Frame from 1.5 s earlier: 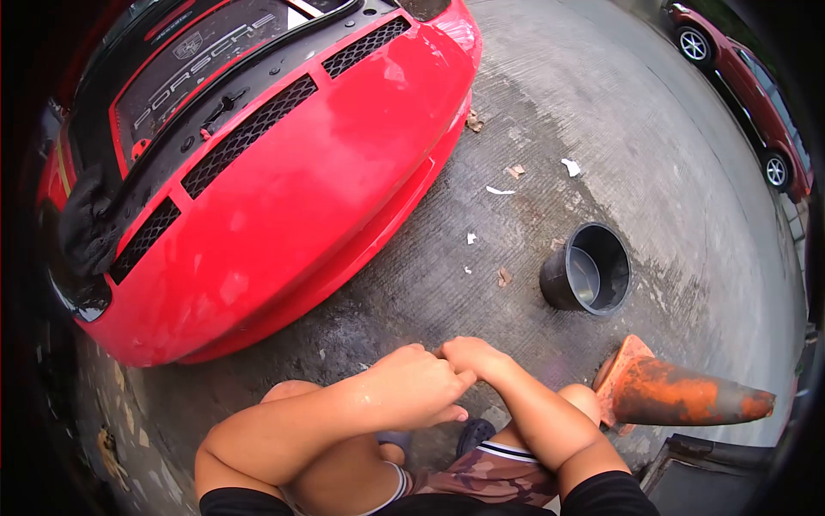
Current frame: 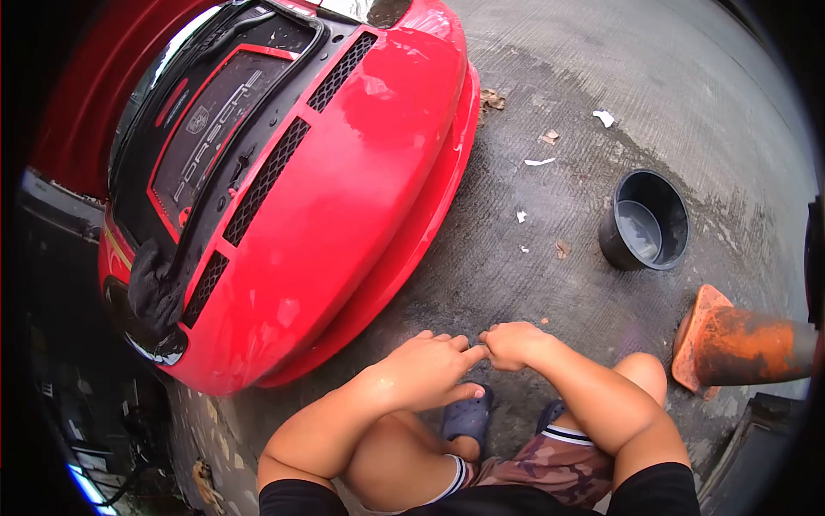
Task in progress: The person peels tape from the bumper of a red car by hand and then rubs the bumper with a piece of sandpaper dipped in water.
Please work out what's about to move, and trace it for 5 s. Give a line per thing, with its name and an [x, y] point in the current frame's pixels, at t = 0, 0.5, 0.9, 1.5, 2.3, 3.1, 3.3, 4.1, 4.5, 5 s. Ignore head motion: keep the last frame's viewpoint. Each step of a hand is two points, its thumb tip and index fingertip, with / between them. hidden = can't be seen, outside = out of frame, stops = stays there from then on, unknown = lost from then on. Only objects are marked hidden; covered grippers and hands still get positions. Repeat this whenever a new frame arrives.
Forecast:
black plastic bucket: [644, 222] [644, 222] [644, 222] [644, 222] [644, 222] [639, 239] [615, 268] [544, 322] stops
curled sandpaper piece with yellow marking: hidden hidden hidden [647, 201] [541, 334] stops
grey sandpaper sheet with tan backing: hidden hidden hidden hidden hidden hidden hidden hidden [535, 306] [538, 336]
left hand: [478, 393]/[482, 353] [482, 404]/[487, 363] [490, 413]/[492, 374] [482, 418]/[492, 376] [491, 394]/[496, 351] [478, 391]/[481, 346] [481, 398]/[487, 351] [463, 409]/[470, 361] stops
right hand: [485, 353]/[486, 344] [495, 349]/[491, 336] [517, 348]/[511, 345] [646, 213]/[659, 209] [536, 292]/[541, 272] [589, 277]/[592, 261] [558, 312]/[558, 294] [546, 320]/[558, 303] [551, 309]/[559, 281] [538, 321]/[543, 320]

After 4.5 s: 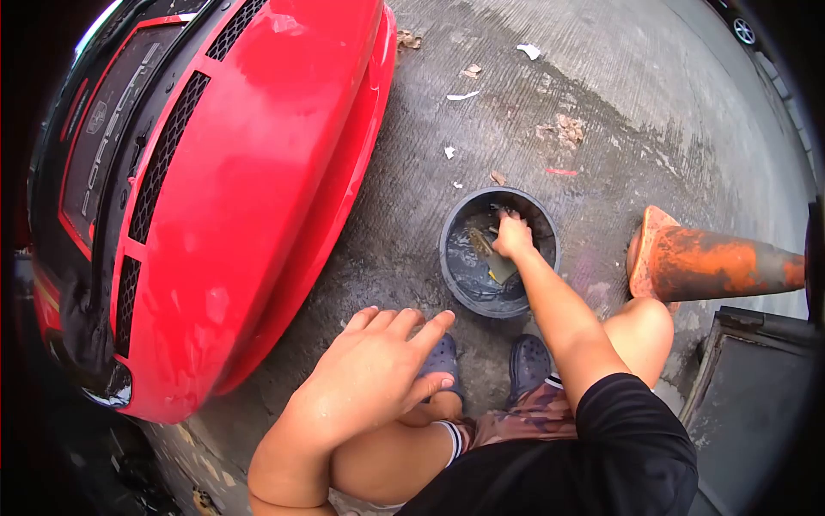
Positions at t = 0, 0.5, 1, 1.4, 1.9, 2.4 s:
grey sandpaper sheet with tan backing: [481, 243] [488, 273] [488, 242] [472, 215] [473, 172] [472, 203]
left hand: [445, 379]/[443, 313] [441, 377]/[438, 313] [458, 288]/[446, 235] [436, 220]/[447, 181] [423, 190]/[419, 163] [433, 211]/[423, 206]
right hand: [498, 243]/[501, 213] [485, 258]/[490, 255] [505, 227]/[498, 212] [484, 196]/[477, 161] [502, 167]/[486, 148] [489, 191]/[479, 185]

